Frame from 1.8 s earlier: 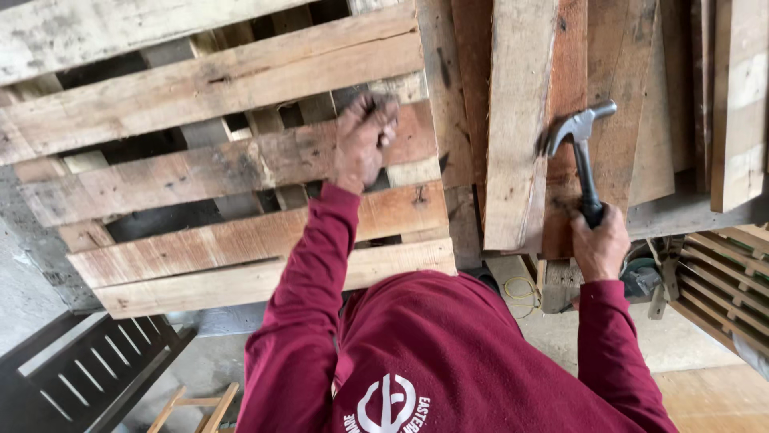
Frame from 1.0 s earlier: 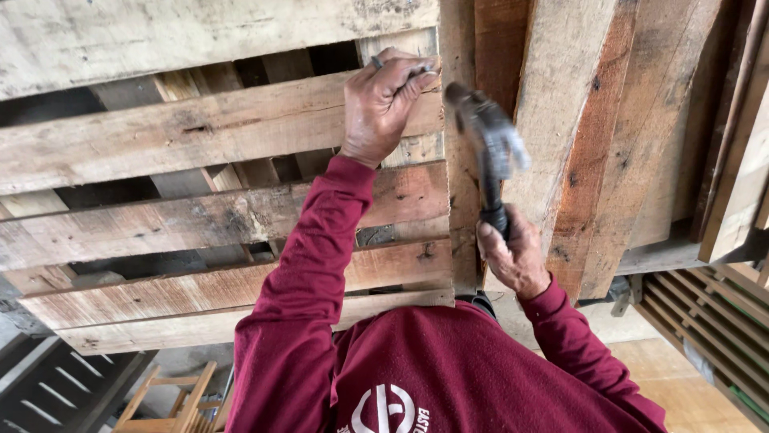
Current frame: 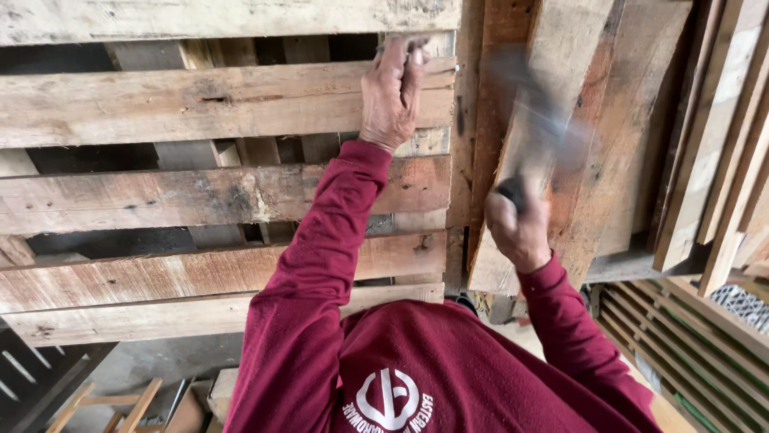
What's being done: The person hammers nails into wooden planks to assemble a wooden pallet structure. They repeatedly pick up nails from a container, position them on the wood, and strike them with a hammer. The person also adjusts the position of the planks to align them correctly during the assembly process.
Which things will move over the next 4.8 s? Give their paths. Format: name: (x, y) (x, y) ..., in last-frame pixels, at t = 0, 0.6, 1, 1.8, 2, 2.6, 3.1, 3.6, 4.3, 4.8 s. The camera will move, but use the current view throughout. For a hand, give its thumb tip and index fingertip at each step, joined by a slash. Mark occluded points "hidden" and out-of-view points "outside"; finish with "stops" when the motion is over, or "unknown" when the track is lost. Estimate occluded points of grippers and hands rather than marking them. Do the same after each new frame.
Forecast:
claw hammer with black grip: (529, 144) (552, 98) (513, 113) (474, 141) (489, 132) (475, 151) (499, 156) (617, 187) (631, 120) (546, 124)
small bunch of nails: (402, 54) (376, 29) (368, 34) (388, 58) (397, 48) (380, 55) (381, 49) (382, 44) (369, 43) (367, 47)
steel nail: hidden hidden hidden hidden hidden (409, 33) (436, 64) (445, 65) stops
left hand: (418, 47)/(423, 34) (386, 26)/(384, 13) (380, 25)/(380, 16) (376, 25)/(378, 7) (383, 25)/(387, 26) (414, 49)/(404, 28) (430, 70)/(435, 63) (387, 48)/(387, 22) (371, 36)/(369, 15) (381, 36)/(385, 30)
right hand: (501, 181)/(495, 186) (536, 166)/(530, 162) (517, 157)/(510, 168) (469, 181)/(470, 191) (483, 179)/(479, 184) (465, 196)/(465, 199) (479, 196)/(479, 198) (531, 195)/(534, 178) (569, 200)/(550, 186) (506, 177)/(499, 176)

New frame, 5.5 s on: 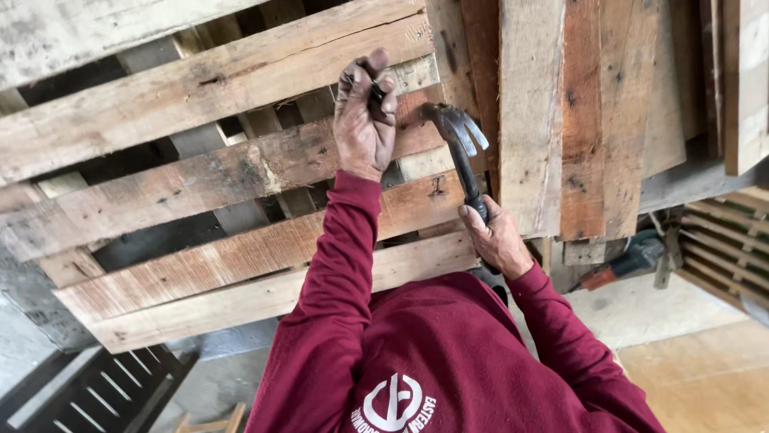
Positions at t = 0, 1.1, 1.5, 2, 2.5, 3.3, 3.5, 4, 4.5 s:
claw hammer with black grip: (464, 171) (495, 183) (501, 157) (550, 132) (630, 130) (498, 155) (551, 146) (510, 170) (513, 170)
small bunch of nails: (375, 94) (420, 99) (411, 88) (400, 73) (395, 72) (395, 70) (395, 71) (422, 98) (413, 83)
steel nail: hidden hidden hidden hidden hidden hidden hidden (447, 83) (464, 92)
left hand: (352, 76)/(357, 66) (446, 88)/(446, 76) (445, 91)/(448, 79) (408, 68)/(412, 69) (402, 68)/(408, 66) (402, 68)/(409, 57) (408, 69)/(411, 60) (443, 93)/(446, 85) (458, 103)/(461, 86)
right hand: (463, 210)/(469, 219) (486, 222)/(487, 227) (496, 200)/(492, 203) (533, 184)/(522, 195) (576, 205)/(560, 191) (499, 192)/(501, 189) (520, 195)/(514, 190) (497, 206)/(500, 206) (496, 211)/(495, 214)

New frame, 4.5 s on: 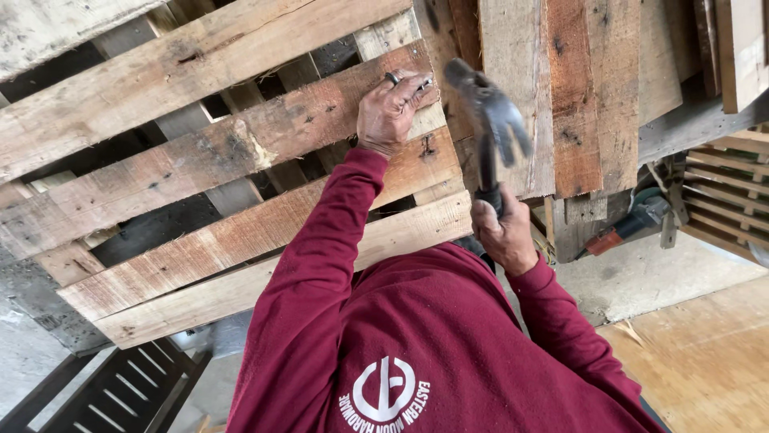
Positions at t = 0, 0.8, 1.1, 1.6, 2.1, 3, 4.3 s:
claw hammer with black grip: (488, 156) (666, 211) (474, 134) (499, 120) (483, 137) (565, 120) (565, 120)
orange-brown wooden plank: (264, 230) (264, 230) (264, 230) (264, 230) (264, 230) (301, 213) (299, 208)
small bunch of nails: (379, 77) (361, 52) (355, 48) (350, 54) (350, 65) hidden (344, 152)
left hand: (428, 92)/(428, 74) (373, 50)/(369, 41) (366, 53)/(361, 35) (358, 42)/(359, 43) (353, 50)/(357, 48) (380, 163)/(364, 157) (373, 158)/(359, 158)
right hand: (477, 199)/(477, 201) (600, 249)/(570, 193) (484, 177)/(478, 184) (504, 161)/(495, 171) (484, 187)/(482, 188) (491, 168)/(499, 150) (466, 162)/(465, 149)

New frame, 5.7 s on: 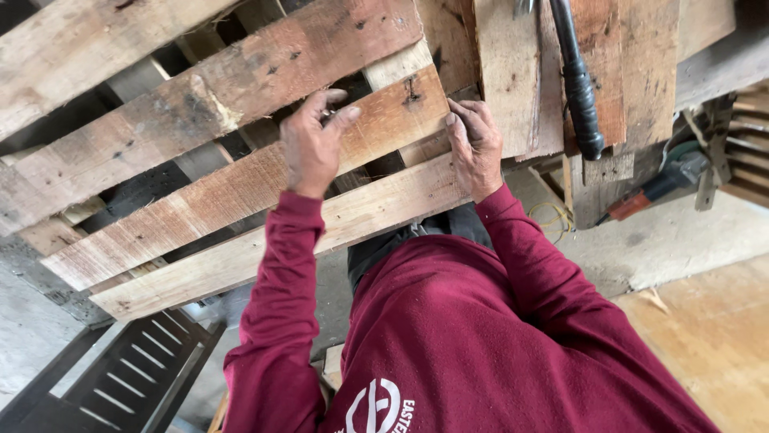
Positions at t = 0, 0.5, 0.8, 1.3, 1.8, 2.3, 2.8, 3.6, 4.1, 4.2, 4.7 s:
claw hammer with black grip: (572, 58) (572, 58) (572, 58) (572, 58) (523, 47) (526, 67) (436, 165) (446, 141) (542, 79) (643, 178) (708, 173)
orange-brown wooden plank: (250, 184) (150, 208) stops
small bunch of nails: (327, 115) (373, 110) (373, 110) (386, 124) (366, 103) hidden hidden hidden hidden hidden (328, 63)
steel nail: hidden hidden hidden (401, 101) (377, 83) (377, 78) (383, 73) (383, 80) (389, 81) stops
left hand: (352, 110)/(346, 102) (346, 88)/(367, 83) (343, 89)/(363, 94) (369, 97)/(387, 98) (389, 87)/(387, 80) (386, 82)/(381, 72) (391, 78)/(389, 67) (377, 79)/(384, 63) (343, 64)/(343, 43) (341, 67)/(336, 46) (334, 60)/(336, 59)
right hand: (451, 116)/(450, 98) (394, 130)/(400, 121) (387, 129)/(395, 121) (417, 120)/(426, 124) (499, 106)/(527, 72) (518, 112)/(532, 106) (442, 211)/(445, 202) (452, 187)/(453, 184) (517, 157)/(501, 145) (589, 222)/(551, 161) (632, 169)/(601, 155)

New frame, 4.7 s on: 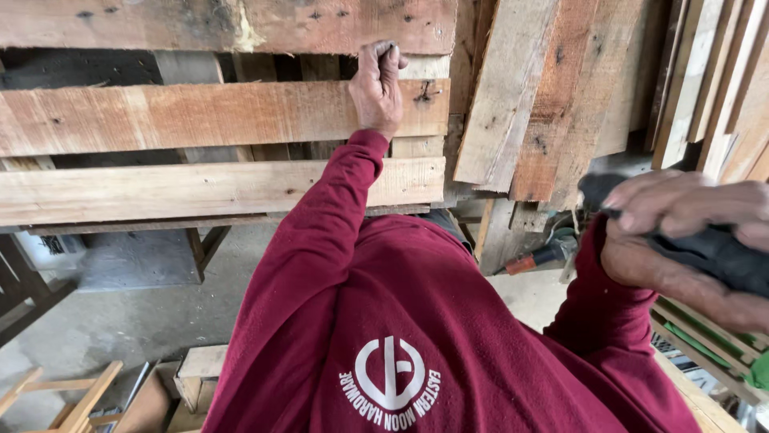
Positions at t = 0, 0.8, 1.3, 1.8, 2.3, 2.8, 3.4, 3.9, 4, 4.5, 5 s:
claw hammer with black grip: (715, 247) (504, 131) (483, 136) (660, 199) (713, 244) (741, 240) (531, 140) (438, 156) (413, 162) (208, 159) (45, 119)
small bunch of nails: (384, 51) (383, 50) (377, 50) (371, 49) (365, 49) (366, 55) (357, 58) (299, 105) (283, 136) hidden hidden
steel nail: hidden hidden (422, 77) (431, 96) (431, 96) (431, 96) hidden hidden hidden hidden hidden
left hand: (392, 51)/(393, 50) (397, 47)/(397, 50) (427, 80)/(427, 69) (389, 51)/(402, 39) (369, 48)/(372, 40) (369, 49)/(373, 47) (360, 49)/(359, 45) (283, 84)/(294, 81) (258, 109)/(270, 106) (164, 180)/(177, 177) (88, 177)/(109, 172)
right hand: (655, 229)/(632, 211) (499, 180)/(495, 186) (480, 179)/(480, 186) (573, 226)/(551, 194) (630, 245)/(582, 199) (617, 224)/(594, 186) (489, 181)/(485, 180) (451, 197)/(453, 201) (421, 202)/(426, 202) (236, 203)/(258, 198) (106, 161)/(114, 136)

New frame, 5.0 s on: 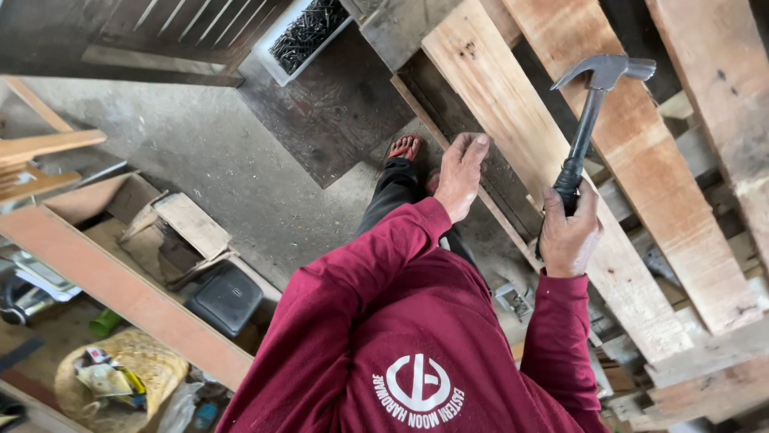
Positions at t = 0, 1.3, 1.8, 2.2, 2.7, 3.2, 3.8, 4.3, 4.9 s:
small bunch of nails: hidden (290, 13) outside outside (287, 7) (286, 15) (292, 21) (296, 46) hidden
left hand: (486, 138)/(492, 145) (296, 10)/(295, 5) outside outside outside (253, 6)/(267, 5) (282, 1)/outside (285, 30)/(286, 27) (263, 14)/(272, 14)
right hand: (548, 187)/(571, 179) (315, 7)/outside outside outside outside (292, 2)/(294, 2) outside outside outside

